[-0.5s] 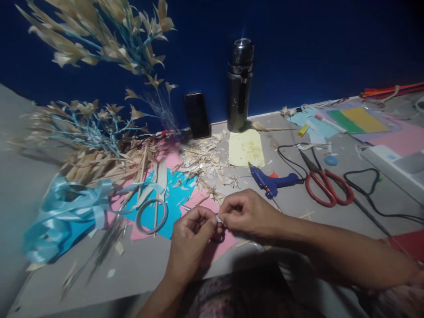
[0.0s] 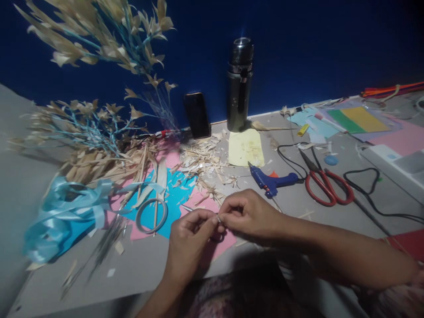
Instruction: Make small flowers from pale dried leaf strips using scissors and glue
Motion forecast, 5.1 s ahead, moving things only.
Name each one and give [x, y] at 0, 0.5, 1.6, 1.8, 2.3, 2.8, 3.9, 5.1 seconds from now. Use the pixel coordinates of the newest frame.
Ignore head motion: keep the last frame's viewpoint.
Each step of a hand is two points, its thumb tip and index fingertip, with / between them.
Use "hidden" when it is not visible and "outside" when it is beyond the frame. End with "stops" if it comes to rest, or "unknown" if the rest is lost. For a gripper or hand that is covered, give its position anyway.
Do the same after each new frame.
left hand: [220, 217]/[218, 223] [221, 218]/[219, 226] [217, 219]/[222, 225] [217, 220]/[221, 227] [216, 218]/[215, 224] [218, 223]/[217, 231] stops

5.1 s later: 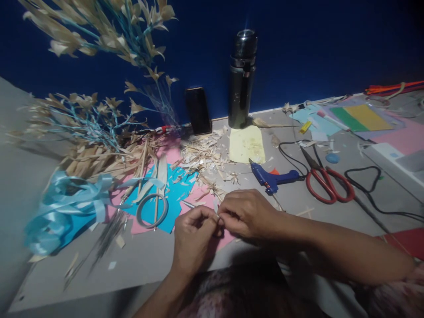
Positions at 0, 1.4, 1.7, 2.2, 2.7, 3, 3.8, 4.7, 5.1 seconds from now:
white tape strip: [219, 217] [217, 217] [216, 215] [214, 214] [213, 212] [206, 204] [221, 206] [220, 204] [216, 202]
left hand: [220, 217]/[219, 225] [221, 216]/[218, 223] [220, 214]/[216, 222] [218, 213]/[215, 220] [212, 211]/[208, 217] [197, 211]/[191, 217] [223, 209]/[220, 197] [223, 202]/[219, 208] [219, 201]/[211, 211]
right hand: [224, 215]/[223, 221] [223, 214]/[225, 220] [222, 214]/[223, 221] [221, 212]/[221, 219] [217, 202]/[224, 206] [221, 192]/[227, 195] [225, 196]/[230, 198] [219, 202]/[226, 206] [220, 199]/[220, 204]

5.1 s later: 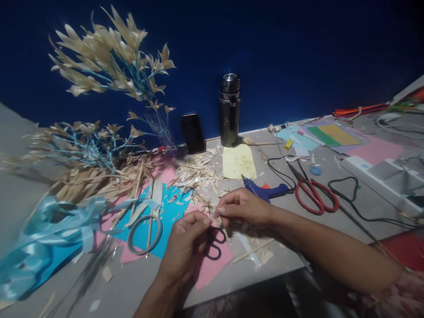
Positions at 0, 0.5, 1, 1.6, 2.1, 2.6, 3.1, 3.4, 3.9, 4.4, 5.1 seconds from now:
white tape strip: [212, 219] [198, 215] [199, 213] [198, 212] [198, 213] [199, 212] [198, 212] [199, 213] [203, 208] [211, 211] [213, 211]
small dried leaf flower: [221, 192] [221, 192] [228, 193] [225, 193] [220, 187] [219, 178] [218, 182] [218, 182] [215, 189] [213, 201] [210, 206]
left hand: [215, 217]/[208, 229] [192, 214]/[185, 226] [193, 216]/[190, 226] [197, 217]/[193, 225] [197, 216]/[194, 226] [197, 217]/[194, 227] [199, 219]/[194, 227] [199, 217]/[195, 225] [203, 206]/[201, 214] [211, 210]/[209, 218] [214, 211]/[211, 220]
right hand: [215, 215]/[216, 221] [249, 158]/[248, 165] [235, 188]/[234, 192] [231, 188]/[233, 192] [227, 191]/[226, 193] [229, 178]/[221, 177] [224, 180]/[224, 181] [226, 181]/[225, 183] [219, 190]/[222, 190] [216, 199]/[218, 199] [216, 205]/[215, 205]

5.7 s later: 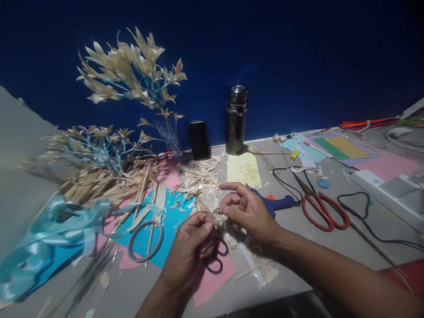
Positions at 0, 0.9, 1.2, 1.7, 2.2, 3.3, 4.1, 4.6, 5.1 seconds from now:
white tape strip: [217, 223] [218, 228] [217, 229] hidden hidden [216, 233] [218, 227] [217, 228] [211, 225]
small dried leaf flower: [213, 216] [215, 215] [213, 217] [209, 221] [204, 218] [211, 225] [211, 220] [210, 219] [205, 217]
left hand: [215, 222]/[212, 228] [218, 226]/[212, 230] [218, 229]/[215, 230] [217, 227]/[214, 230] [214, 226]/[205, 226] [220, 226]/[217, 232] [221, 225]/[219, 229] [215, 220]/[210, 235] [207, 222]/[204, 223]
right hand: [219, 210]/[219, 190] [218, 226]/[222, 223] [217, 232]/[221, 230] [220, 224]/[220, 231] [223, 240]/[210, 238] [229, 225]/[227, 233] [228, 218]/[226, 226] [223, 223]/[218, 224] [223, 230]/[212, 218]

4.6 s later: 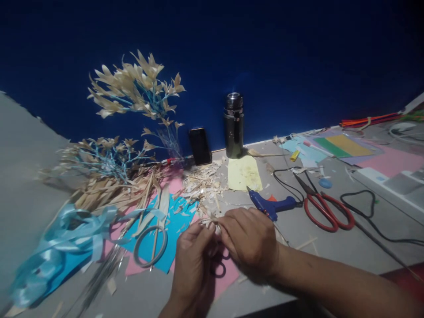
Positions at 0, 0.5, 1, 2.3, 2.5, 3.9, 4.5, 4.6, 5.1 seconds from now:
white tape strip: [217, 230] [212, 227] hidden hidden [223, 232] [225, 227] [220, 303] stops
small dried leaf flower: [211, 222] [206, 220] [205, 225] [211, 230] [217, 226] [220, 222] [225, 210] [224, 214] [221, 224]
left hand: [215, 223]/[212, 238] [207, 225]/[205, 226] [214, 226]/[209, 227] [222, 228]/[217, 233] [220, 230]/[220, 237] [221, 226]/[227, 235] [215, 229]/[210, 230] [216, 225]/[212, 221] [220, 221]/[222, 225]
right hand: [223, 225]/[218, 227] [223, 232]/[212, 220] [221, 226]/[212, 228] [223, 227]/[220, 232] [230, 220]/[226, 227] [233, 219]/[229, 222] [229, 212]/[231, 215] [227, 217]/[229, 219] [223, 223]/[228, 226]

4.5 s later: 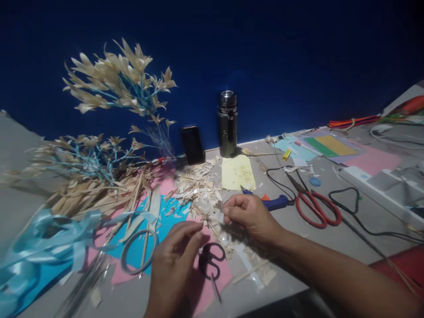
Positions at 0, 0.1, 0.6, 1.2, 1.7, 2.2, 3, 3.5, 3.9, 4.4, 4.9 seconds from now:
small dried leaf flower: [219, 211] [218, 215] [215, 226] [213, 226] [214, 223] [200, 223] [207, 229] [210, 240] [209, 230] [219, 226] [223, 226]
left hand: [208, 232]/[203, 233] [210, 228]/[205, 224] [214, 224]/[216, 227] [214, 229]/[210, 234] [217, 228]/[217, 227] [212, 226]/[203, 229] [219, 239]/[213, 231] [212, 239]/[207, 242] [212, 232]/[213, 243] [215, 224]/[213, 242] [220, 224]/[219, 235]
right hand: [223, 213]/[225, 216] [221, 218]/[223, 220] [217, 225]/[222, 228] [219, 228]/[219, 230] [223, 220]/[220, 224] [219, 236]/[207, 233] [217, 234]/[220, 237] [216, 236]/[214, 236] [216, 235]/[216, 233] [224, 237]/[217, 225] [231, 220]/[228, 220]

